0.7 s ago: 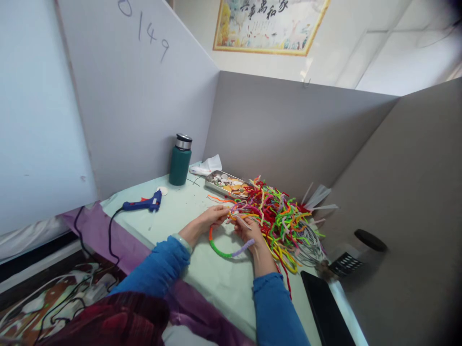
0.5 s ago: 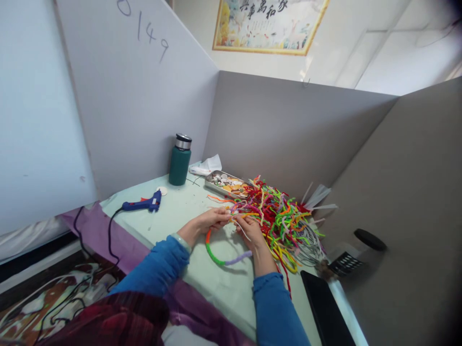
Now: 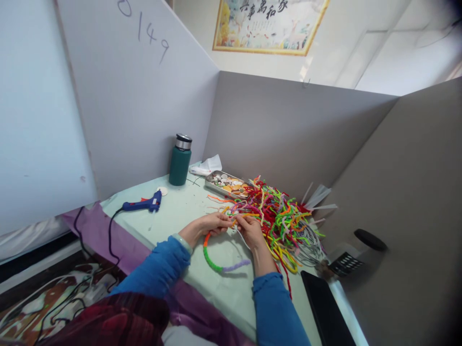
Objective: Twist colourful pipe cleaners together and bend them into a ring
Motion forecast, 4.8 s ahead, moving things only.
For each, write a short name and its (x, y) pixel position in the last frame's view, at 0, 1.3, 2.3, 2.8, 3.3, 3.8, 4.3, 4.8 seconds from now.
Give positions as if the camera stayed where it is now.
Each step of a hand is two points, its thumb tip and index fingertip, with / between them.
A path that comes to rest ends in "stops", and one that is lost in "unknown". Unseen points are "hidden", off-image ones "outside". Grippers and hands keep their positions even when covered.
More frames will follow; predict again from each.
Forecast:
multicoloured pipe cleaner ring: (214, 265) (214, 258) (216, 254) (219, 243) (209, 249) (214, 267) stops
yellow-orange pipe cleaner: (244, 216) (243, 228) (232, 222) (238, 217) (242, 219) (244, 215) (242, 209) (243, 214)
left hand: (235, 225)/(229, 228) (233, 218)/(226, 222) (233, 217)/(229, 220) (230, 210)/(227, 216) (234, 227)/(232, 233) (236, 224)/(235, 232) (236, 225)/(229, 230) (234, 231)/(228, 230)
right hand: (238, 217)/(236, 220) (233, 228)/(229, 216) (233, 223)/(229, 223) (243, 216)/(241, 215) (239, 219)/(239, 216) (241, 216)/(242, 213) stops

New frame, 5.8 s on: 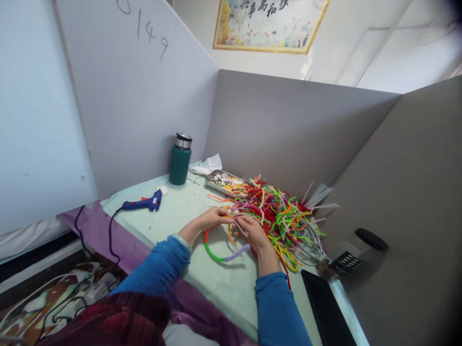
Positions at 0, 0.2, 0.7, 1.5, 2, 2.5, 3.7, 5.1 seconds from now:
multicoloured pipe cleaner ring: (214, 257) (214, 256) (216, 257) (215, 262) (215, 259) (217, 257) (220, 255) (219, 266)
yellow-orange pipe cleaner: (230, 232) (229, 222) (235, 217) (237, 216) (231, 219) (237, 224) (233, 218) (232, 221)
left hand: (235, 221)/(231, 222) (235, 221)/(230, 222) (234, 215)/(230, 223) (234, 222)/(229, 227) (234, 219)/(224, 222) (234, 219)/(229, 220) (232, 211)/(226, 216) (234, 218)/(229, 227)
right hand: (238, 219)/(235, 219) (233, 227)/(229, 223) (235, 220)/(234, 220) (235, 219)/(234, 220) (235, 218)/(232, 221) (233, 227)/(230, 223) (232, 222)/(234, 221) (235, 218)/(236, 218)

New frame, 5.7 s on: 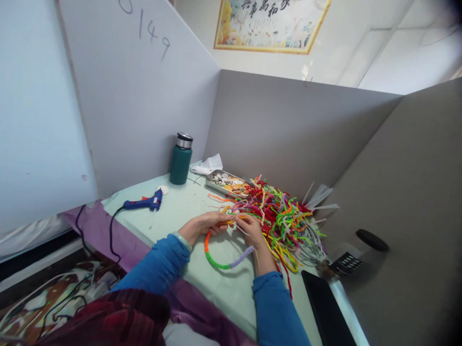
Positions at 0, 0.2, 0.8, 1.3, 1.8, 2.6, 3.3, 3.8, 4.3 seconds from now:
yellow-orange pipe cleaner: (238, 217) (239, 217) (231, 220) (231, 225) (227, 218) (230, 218) (230, 220) stops
right hand: (235, 218)/(235, 218) (236, 218)/(235, 219) (234, 221)/(230, 226) (240, 214)/(234, 219) (233, 222)/(227, 226) (233, 220)/(232, 222) (232, 221)/(232, 223) (241, 214)/(234, 221) (231, 226)/(230, 225)

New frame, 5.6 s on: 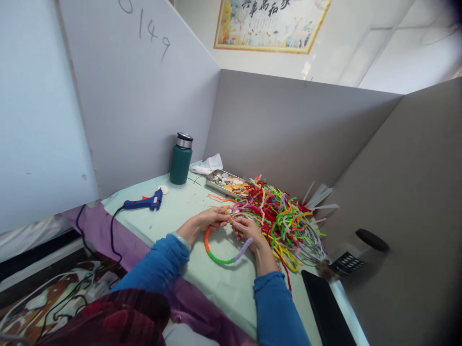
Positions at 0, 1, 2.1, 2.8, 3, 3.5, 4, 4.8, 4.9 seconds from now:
right hand: (233, 222)/(232, 224) (233, 221)/(234, 223) (244, 210)/(234, 218) (231, 226)/(229, 226) (229, 225)/(228, 226) (231, 222)/(231, 221) (234, 219)/(233, 221) stops

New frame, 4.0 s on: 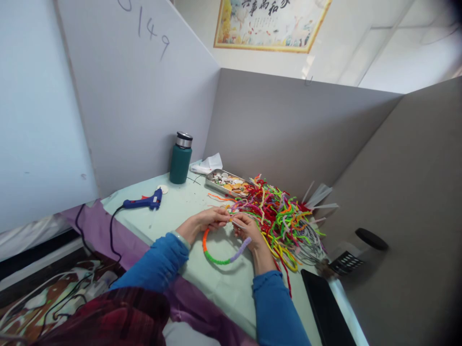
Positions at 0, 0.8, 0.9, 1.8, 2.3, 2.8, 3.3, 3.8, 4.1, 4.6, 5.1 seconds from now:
multicoloured pipe cleaner ring: (217, 261) (218, 258) (218, 258) (221, 255) (226, 259) (227, 264) (227, 256) (227, 251) stops
yellow-orange pipe cleaner: (227, 219) (227, 218) (227, 218) (223, 219) (222, 218) (221, 223) (220, 221) (219, 222) (219, 222) (218, 222) hidden

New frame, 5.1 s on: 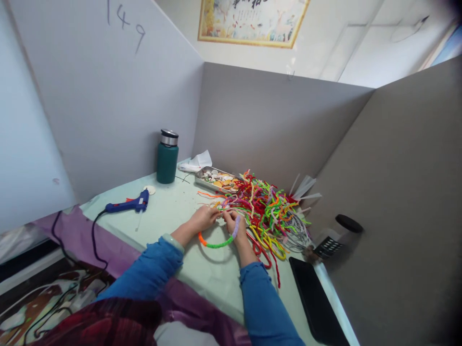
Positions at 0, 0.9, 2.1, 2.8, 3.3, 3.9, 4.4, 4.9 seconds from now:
multicoloured pipe cleaner ring: (216, 246) (213, 257) stops
thin red pipe cleaner: hidden (254, 215) (216, 203) (250, 206) hidden hidden hidden hidden
long red pipe cleaner: hidden hidden hidden hidden hidden (266, 180) (268, 169) (278, 181)
left hand: (222, 215)/(219, 222) (221, 220)/(220, 225) (202, 192)/(206, 193) (211, 198)/(212, 200) (235, 202)/(233, 207) (239, 204)/(241, 204) (236, 207)/(236, 207) (239, 203)/(243, 201)
right hand: (224, 211)/(224, 220) (260, 213)/(259, 214) (230, 211)/(227, 211) (255, 211)/(254, 209) (249, 208)/(246, 206) (265, 186)/(264, 189) (271, 167)/(272, 167) (283, 180)/(283, 180)

